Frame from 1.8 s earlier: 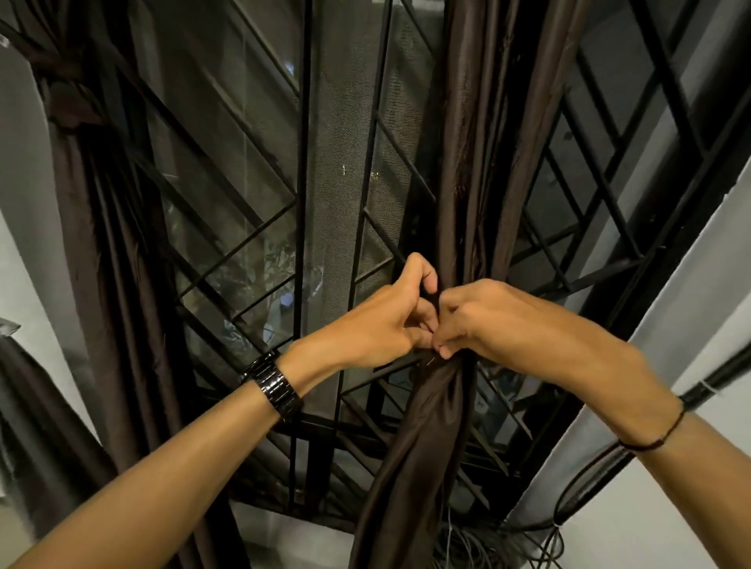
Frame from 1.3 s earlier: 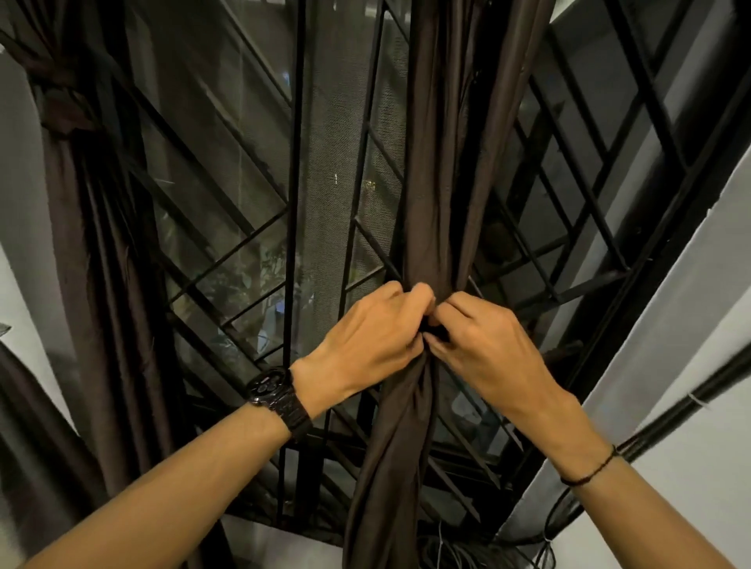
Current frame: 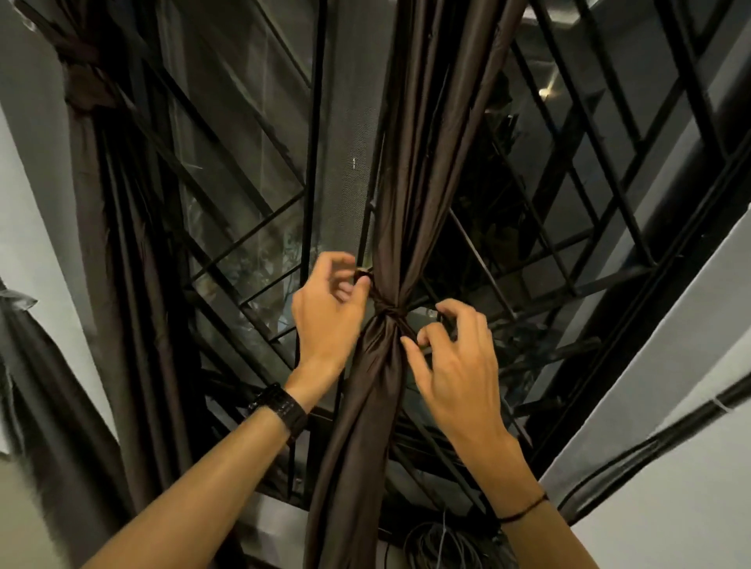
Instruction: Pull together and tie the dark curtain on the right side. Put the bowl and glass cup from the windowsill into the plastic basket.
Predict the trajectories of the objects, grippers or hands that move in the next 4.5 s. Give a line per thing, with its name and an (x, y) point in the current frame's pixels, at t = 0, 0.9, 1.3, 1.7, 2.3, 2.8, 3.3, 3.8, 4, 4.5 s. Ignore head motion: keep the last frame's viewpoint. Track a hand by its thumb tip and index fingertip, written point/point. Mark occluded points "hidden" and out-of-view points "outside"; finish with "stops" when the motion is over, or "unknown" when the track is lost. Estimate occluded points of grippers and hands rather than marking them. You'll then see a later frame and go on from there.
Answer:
dark brown curtain: (392, 282) outside stops
small pale lilac bowl: hidden hidden (178, 475) (178, 475) (195, 474) (191, 486) outside outside outside outside
left hand: (362, 279)/(355, 265) (81, 474)/(66, 427) (45, 518)/(26, 490) (115, 521)/(97, 498) (162, 514)/(148, 491) (147, 531)/(130, 511) outside outside outside outside
right hand: (413, 337)/(429, 341) (105, 492)/(102, 452) (73, 522)/(90, 484) (136, 499)/(151, 482) (191, 497)/(200, 482) (196, 501)/(199, 507) outside outside outside outside

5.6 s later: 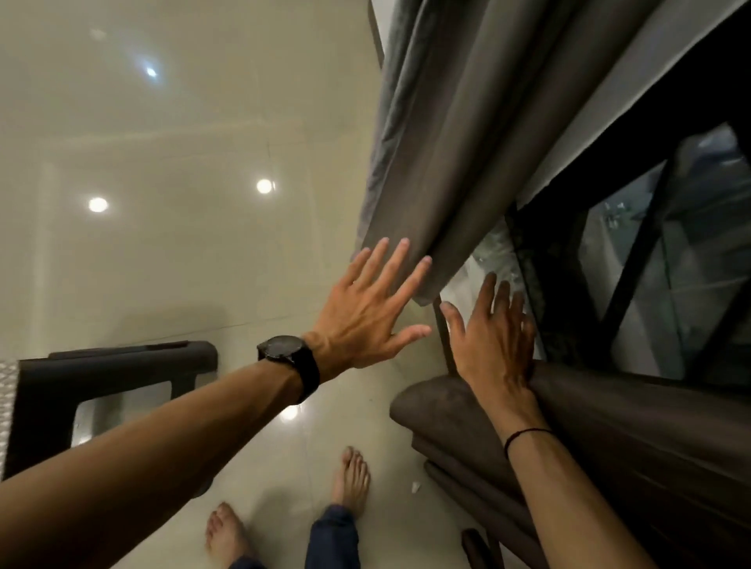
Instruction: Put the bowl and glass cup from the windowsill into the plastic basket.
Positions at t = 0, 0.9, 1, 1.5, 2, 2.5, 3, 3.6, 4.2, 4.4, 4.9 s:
clear glass cup: (500, 265) (494, 277) (476, 286) (256, 280) outside outside outside outside stops
left hand: (432, 323)/(423, 257) (422, 321)/(420, 274) (412, 319)/(408, 270) (182, 305)/(160, 244) outside outside outside (175, 304)/(149, 219) (461, 320)/(472, 264) (455, 302)/(460, 248) (442, 305)/(444, 250)
right hand: (449, 301)/(495, 279) (495, 301)/(490, 303) (487, 310)/(479, 308) (261, 322)/(258, 307) outside outside outside (184, 279)/(226, 189) (472, 283)/(520, 248) (477, 278)/(510, 244) (480, 260)/(489, 251)

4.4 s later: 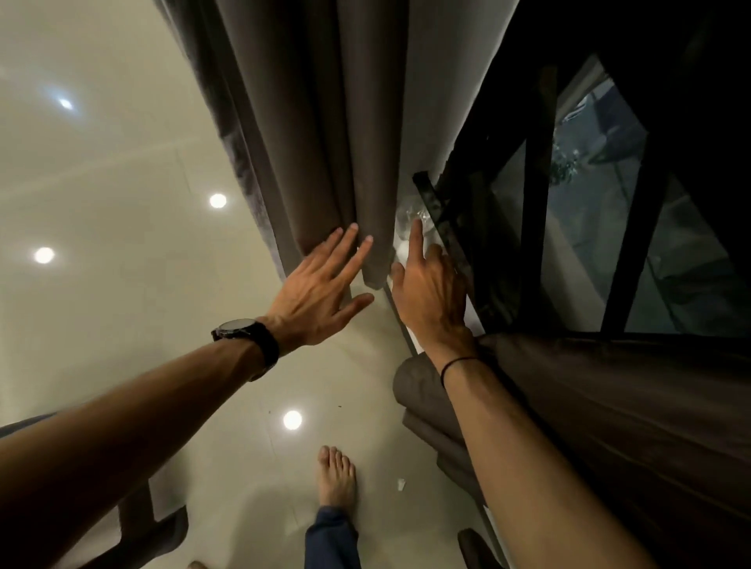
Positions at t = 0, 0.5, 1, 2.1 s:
clear glass cup: (413, 223) (413, 215) (348, 265) outside
left hand: (373, 295)/(366, 236) (367, 299)/(360, 240) (302, 341)/(279, 261) outside
right hand: (394, 264)/(421, 221) (406, 242)/(415, 230) (350, 300)/(354, 296) outside

